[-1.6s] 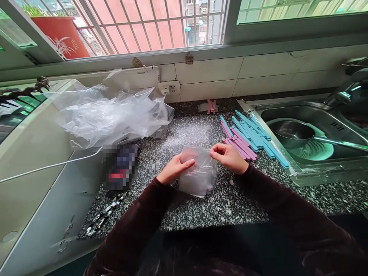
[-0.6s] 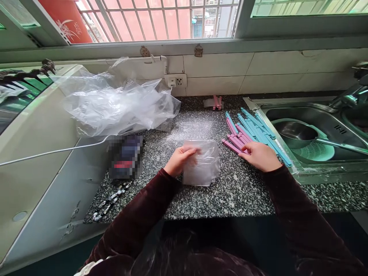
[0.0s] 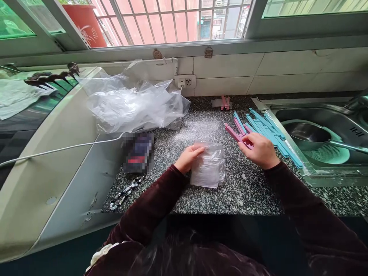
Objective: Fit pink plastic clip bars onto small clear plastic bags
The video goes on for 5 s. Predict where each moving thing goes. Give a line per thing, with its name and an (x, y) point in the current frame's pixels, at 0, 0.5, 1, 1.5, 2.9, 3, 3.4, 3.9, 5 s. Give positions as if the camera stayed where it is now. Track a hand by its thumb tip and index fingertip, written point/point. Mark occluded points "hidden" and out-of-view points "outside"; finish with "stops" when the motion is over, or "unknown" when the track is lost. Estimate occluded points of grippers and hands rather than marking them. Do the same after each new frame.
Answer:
pink plastic clip bar: (236, 136) (215, 143) (215, 144) (211, 147) stops
left hand: (208, 149)/(209, 149) (207, 147)/(207, 148) (207, 147)/(208, 148) (209, 149)/(208, 151) (200, 140)/(204, 151) stops
right hand: (239, 142)/(241, 145) (222, 149)/(222, 149) (222, 150)/(221, 149) (219, 151)/(218, 150) (216, 153)/(215, 152) stops

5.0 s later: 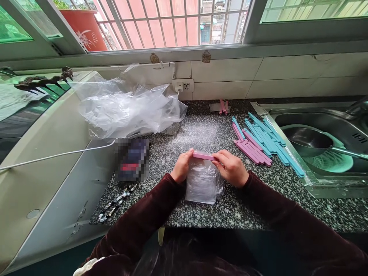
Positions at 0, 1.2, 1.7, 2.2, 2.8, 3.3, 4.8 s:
small clear plastic bag: (203, 180) (203, 180) (208, 174) (205, 174) (209, 166) (202, 164) (211, 179)
pink plastic clip bar: (205, 156) (203, 156) (208, 151) (224, 144) (220, 145) stops
left hand: (195, 147)/(201, 158) (192, 146)/(197, 157) (202, 155)/(204, 155) (202, 158)/(202, 157) (206, 165)/(203, 166) (197, 155)/(198, 155) (208, 168)/(203, 169)
right hand: (214, 160)/(210, 157) (214, 161)/(210, 157) (219, 155)/(215, 153) (226, 144)/(227, 139) (217, 152)/(219, 154) (215, 164)/(211, 167) (209, 161)/(212, 162)

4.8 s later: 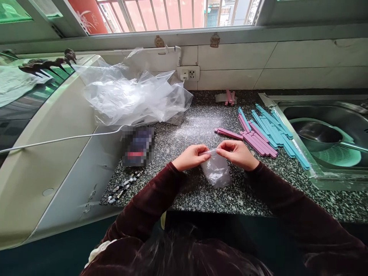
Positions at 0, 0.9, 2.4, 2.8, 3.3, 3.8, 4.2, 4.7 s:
small clear plastic bag: (216, 167) (214, 160) (203, 146) (203, 151) (203, 154) stops
pink plastic clip bar: (229, 134) (229, 134) (229, 133) (227, 133) (212, 142) (210, 142) (210, 140) (220, 139)
left hand: (214, 157)/(208, 158) (215, 150)/(213, 154) (203, 141)/(202, 140) (203, 145)/(202, 146) (202, 147)/(204, 147) (199, 137)/(200, 143) (197, 135)/(195, 143) (195, 132)/(195, 141)
right hand: (215, 150)/(218, 151) (221, 142)/(220, 140) (232, 136)/(234, 132) (231, 138)/(232, 137) (219, 146)/(218, 146) (219, 146)/(218, 147) (219, 144)/(218, 144) (227, 139)/(227, 135)

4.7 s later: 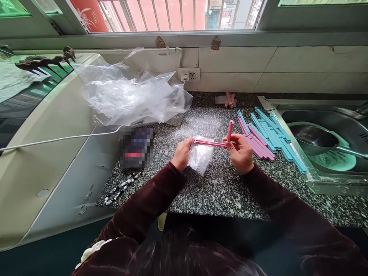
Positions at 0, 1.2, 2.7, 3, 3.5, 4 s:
small clear plastic bag: (200, 156) (199, 155) (200, 156) (200, 157) (201, 153) (209, 154)
pink plastic clip bar: (219, 142) (227, 140) (228, 142) stops
left hand: (194, 135)/(194, 143) (191, 135)/(191, 143) (192, 136)/(192, 144) (191, 136)/(191, 143) (197, 135)/(200, 140) (207, 147)/(209, 144)
right hand: (226, 142)/(226, 138) (234, 140)/(236, 137) (234, 144)/(231, 141) (228, 144)/(229, 141) (223, 144)/(226, 141) (221, 143)/(224, 141)

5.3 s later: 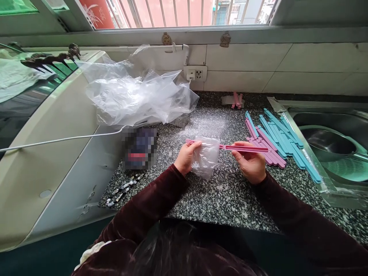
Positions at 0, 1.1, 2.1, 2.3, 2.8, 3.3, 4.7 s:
small clear plastic bag: (206, 157) (210, 166) (212, 166) (212, 166) (213, 169) (212, 169) (210, 154)
pink plastic clip bar: (227, 147) (216, 151) (215, 152) (217, 153) (216, 155) (216, 154) (211, 143)
left hand: (204, 141)/(201, 145) (213, 150)/(211, 157) (214, 148)/(209, 155) (214, 149)/(209, 155) (215, 154)/(211, 156) (214, 153)/(209, 157) (209, 145)/(209, 143)
right hand: (232, 151)/(234, 143) (227, 159)/(223, 154) (224, 156)/(220, 153) (224, 157)/(222, 152) (222, 160)/(223, 161) (222, 160)/(222, 160) (219, 159)/(221, 156)

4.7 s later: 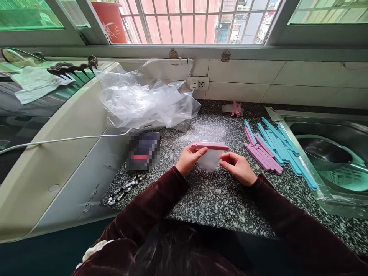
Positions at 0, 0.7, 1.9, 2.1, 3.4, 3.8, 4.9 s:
small clear plastic bag: (210, 157) (210, 153) (223, 103) (220, 105) hidden hidden (219, 113)
pink plastic clip bar: (211, 146) (213, 140) (230, 104) (228, 107) hidden hidden (229, 114)
small clear plastic bag: hidden hidden hidden hidden (142, 73) (149, 82) (207, 154)
left hand: (209, 148)/(208, 146) (213, 139)/(210, 140) (219, 107)/(218, 101) (219, 107)/(215, 100) (142, 86)/(140, 82) (144, 83)/(143, 81) (197, 142)/(197, 143)
right hand: (218, 162)/(220, 160) (224, 148)/(222, 143) (228, 110)/(230, 113) (227, 110)/(229, 113) (146, 76)/(146, 79) (156, 84)/(155, 83) (220, 152)/(217, 147)

